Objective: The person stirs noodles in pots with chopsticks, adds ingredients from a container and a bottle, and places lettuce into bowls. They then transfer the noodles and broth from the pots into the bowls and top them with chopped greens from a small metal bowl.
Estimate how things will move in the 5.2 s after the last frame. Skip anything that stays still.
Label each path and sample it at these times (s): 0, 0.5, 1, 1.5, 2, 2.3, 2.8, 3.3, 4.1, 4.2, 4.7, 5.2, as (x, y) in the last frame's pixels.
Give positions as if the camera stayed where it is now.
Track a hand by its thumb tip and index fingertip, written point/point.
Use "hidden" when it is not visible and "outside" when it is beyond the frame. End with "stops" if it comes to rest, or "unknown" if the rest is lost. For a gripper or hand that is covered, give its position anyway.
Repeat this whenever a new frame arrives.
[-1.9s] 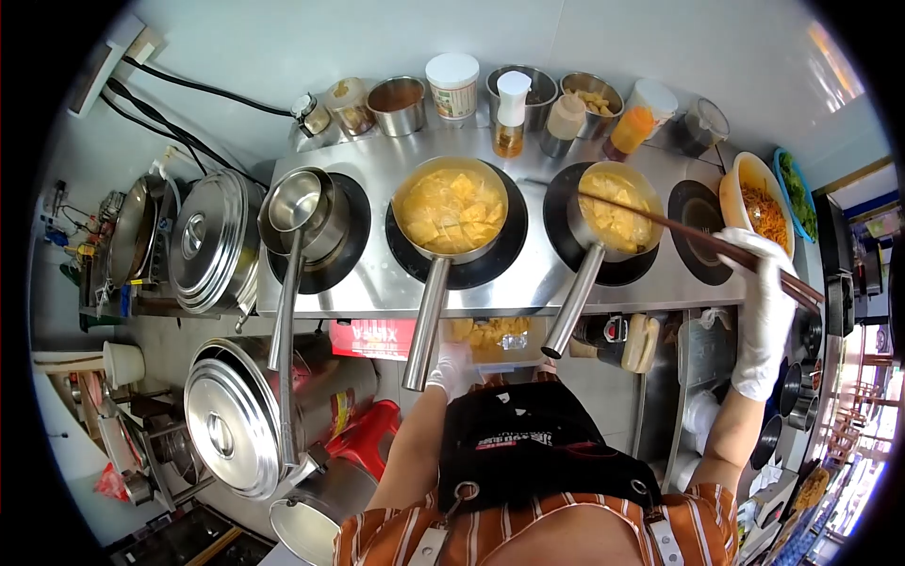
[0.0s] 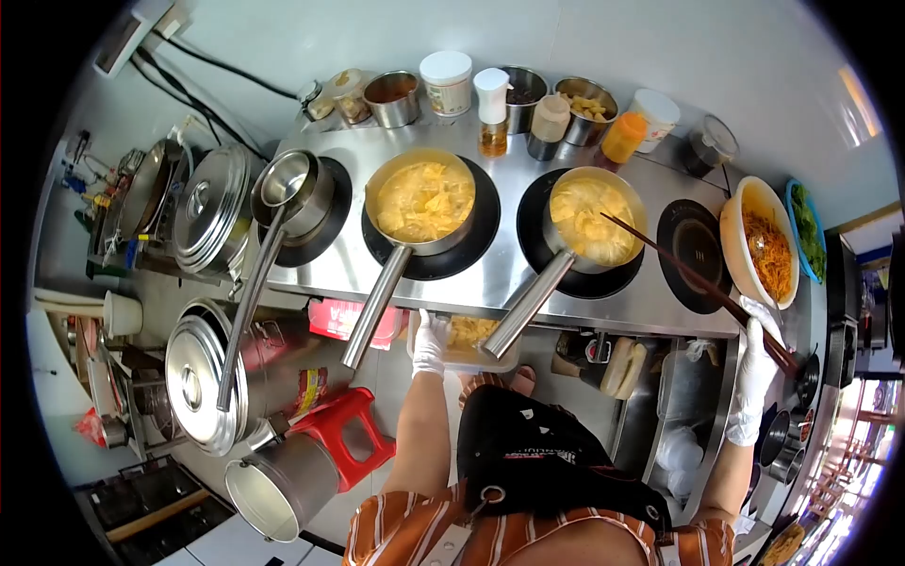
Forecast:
long brown wooden chopsticks: (703, 286) (710, 281) (730, 296) (712, 287) (718, 302) (711, 306) (703, 324) (792, 380) (850, 287) (852, 289) (858, 291) (873, 318)
green lettuce leaf: hidden hidden hidden hidden hidden hidden hidden hidden hidden (799, 212) (811, 215) (840, 238)
left hand: (433, 313)/(432, 309) (442, 376)/(449, 383) (462, 367)/(468, 371) (525, 344)/(529, 350) (555, 330)/(546, 333) (564, 326)/(550, 329) (531, 355)/(524, 355) (580, 358)/(574, 355) (700, 363)/(695, 362) (702, 361)/(698, 360) (700, 352)/(695, 352) (699, 355)/(696, 355)
right hand: (752, 319)/(746, 306) (739, 304)/(735, 294) (746, 298)/(739, 292) (728, 294)/(723, 288) (764, 324)/(751, 320) (749, 334)/(744, 329) (725, 361)/(719, 355) (799, 402)/(797, 391) (854, 295)/(852, 291) (855, 297)/(854, 294) (863, 307)/(861, 303) (875, 344)/(874, 337)

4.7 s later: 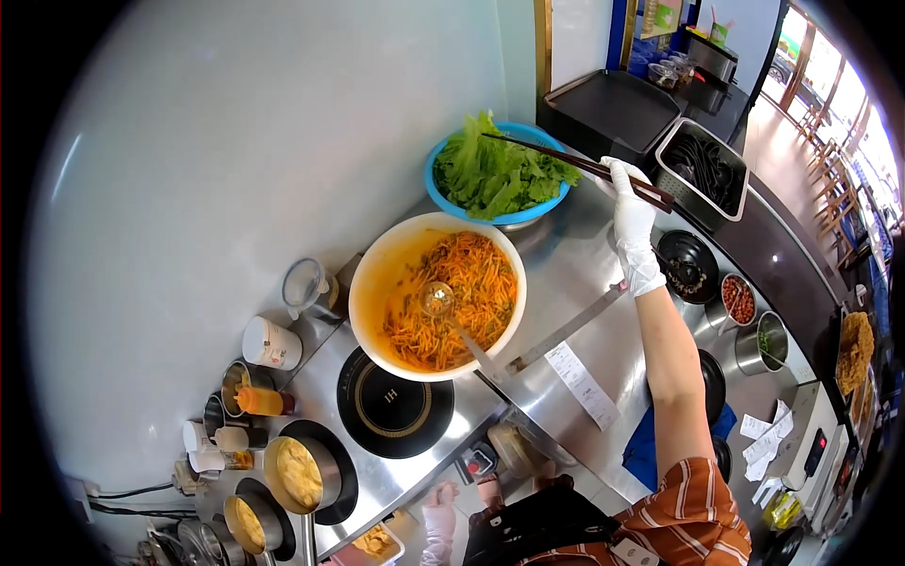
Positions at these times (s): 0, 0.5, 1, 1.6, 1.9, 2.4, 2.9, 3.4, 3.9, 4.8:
long brown wooden chopsticks: (580, 163) (640, 159) (777, 475) (756, 515) (746, 419) (613, 196) (591, 197) (605, 167) (546, 171) (571, 153)
green lettuce leaf: (477, 153) (522, 121) (718, 343) (694, 390) stops
left hand: (448, 487)/(451, 483) (452, 487)/(456, 483) (488, 483)/(494, 478) (502, 503)/(505, 498) (487, 493)/(490, 485) (452, 502)/(455, 496) (455, 489)/(457, 484) (458, 489)/(459, 482) (453, 493)/(455, 487) (464, 492)/(464, 486)
right hand: (615, 163)/(607, 162) (692, 180)/(679, 173) (797, 528)/(792, 513) (764, 535)/(765, 526) (786, 471)/(781, 456) (641, 188)/(629, 185) (607, 190)/(602, 189) (648, 167)/(636, 166) (562, 162)/(560, 160) (612, 154)/(604, 153)

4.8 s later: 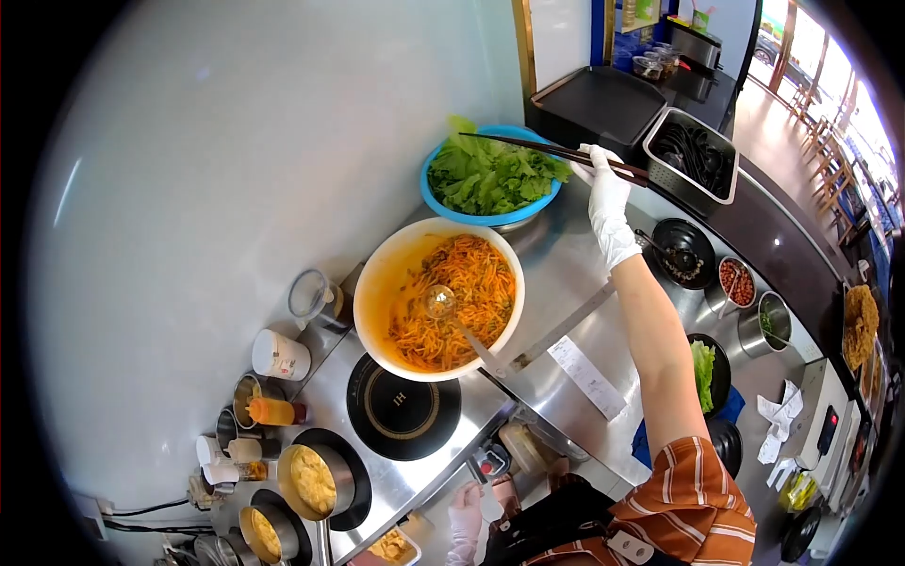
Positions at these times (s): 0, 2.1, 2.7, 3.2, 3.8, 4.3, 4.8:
long brown wooden chopsticks: (556, 150) (441, 525) (287, 539) (270, 522) (264, 515) (277, 525) (333, 542)
green lettuce leaf: (461, 143) (703, 471) stops
left hand: (476, 490)/(475, 483) outside outside outside outside outside/(341, 558) outside
right hand: (596, 147)/(588, 147) (531, 537)/(518, 525) (294, 543)/(291, 538) (272, 525)/(272, 519) (265, 515)/(268, 513) (283, 531)/(277, 527) (351, 553)/(345, 548)

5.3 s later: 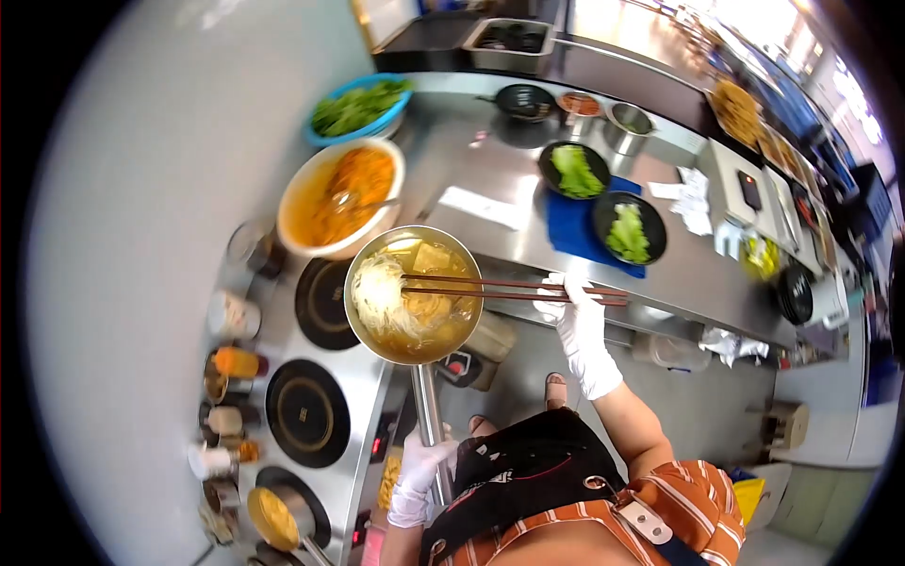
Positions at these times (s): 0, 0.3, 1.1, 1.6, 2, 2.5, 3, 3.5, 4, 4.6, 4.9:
long brown wooden chopsticks: (512, 289) (642, 251) (721, 240) (723, 273) (737, 251) (779, 237) (725, 200) (732, 210) (731, 228) (739, 240) (740, 245)
steel saucepan with long handle: (413, 294) (554, 226) (602, 181) (595, 175) (603, 172) (609, 173) (617, 179) stops
left hand: (456, 443)/(448, 429) (558, 376)/(550, 364) (594, 292)/(586, 285) (588, 281)/(578, 271) (598, 275)/(588, 265) (606, 272)/(594, 260) (617, 268)/(604, 260) (617, 258)/(606, 248) (609, 262)/(595, 251) (603, 264)/(587, 251) (602, 262)/(586, 250)
right hand: (571, 277)/(560, 276) (691, 257)/(680, 254) (762, 264)/(754, 260) (758, 285)/(750, 282) (745, 248)/(741, 247) (782, 235)/(780, 231) (727, 216)/(728, 204) (732, 223)/(734, 213) (733, 239)/(732, 229) (742, 252)/(742, 243) (741, 257)/(742, 248)

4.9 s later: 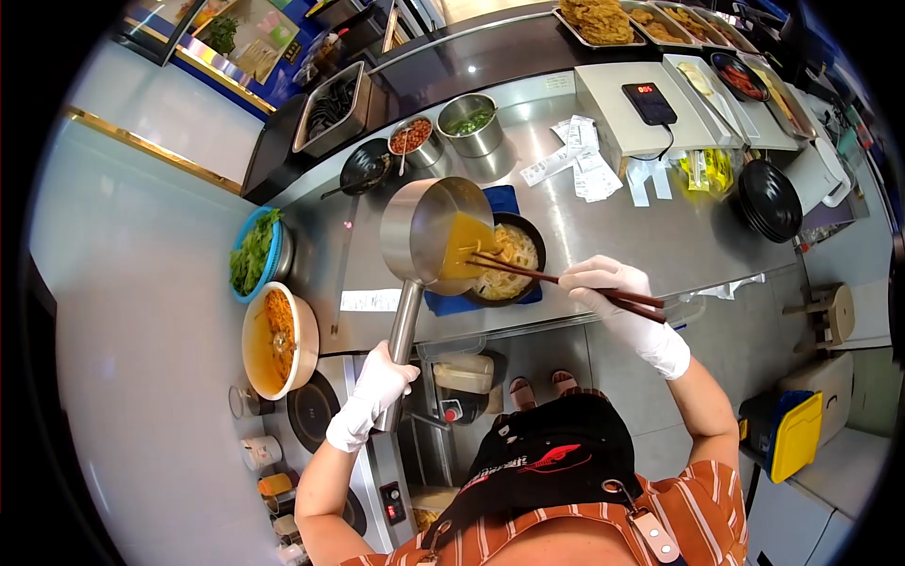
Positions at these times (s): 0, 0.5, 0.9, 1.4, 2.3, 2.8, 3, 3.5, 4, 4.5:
long brown wooden chopsticks: (566, 282) (564, 269) (576, 276) (595, 285) (610, 276) (635, 279) (651, 267) (611, 267) (611, 316) (602, 304)
steel saucepan with long handle: (438, 235) (437, 233) (438, 228) (441, 228) (443, 220) (442, 220) (435, 215) (444, 222) (458, 227) (446, 215)
right hand: (574, 297)/(567, 286) (570, 282)/(564, 269) (578, 287)/(573, 277) (605, 299)/(599, 286) (626, 293)/(620, 279) (649, 289)/(645, 279) (670, 275)/(667, 265) (624, 286)/(619, 269) (616, 338)/(617, 324) (613, 322)/(612, 311)

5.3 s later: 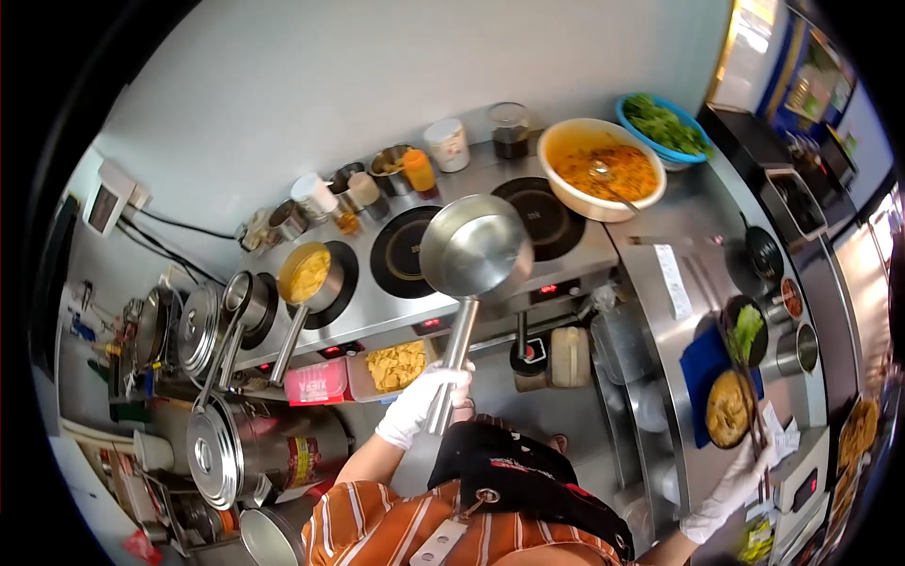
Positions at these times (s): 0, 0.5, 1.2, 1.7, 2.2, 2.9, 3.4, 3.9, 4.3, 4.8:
long brown wooden chopsticks: (749, 403) (371, 244) (288, 237) (259, 236) (266, 254) (373, 255) (608, 336) (753, 394) (783, 395) (773, 422)
steel saucepan with long handle: (475, 248) (410, 238) stops
steel saucepan with long handle and spout: (310, 275) (310, 275) (310, 275) (308, 276) (306, 280) (333, 256) (533, 258) (724, 295) (747, 276) (751, 271)
left hand: (465, 375)/(471, 368) (400, 307)/(405, 312) (256, 362)/(256, 361) (280, 353)/(289, 356) (306, 354)/(310, 353) (311, 373)/(316, 367) (439, 396)/(444, 382) (659, 392)/(659, 382) (699, 343)/(697, 332) (711, 328)/(708, 317)
right hand: (768, 449)/(766, 431) (405, 249)/(409, 241) (289, 235)/(291, 234) (257, 228)/(262, 233) (267, 258)/(265, 256) (415, 245)/(406, 248) (659, 360)/(647, 355) (770, 433)/(765, 425) (790, 438)/(788, 431) (780, 459)/(779, 452)

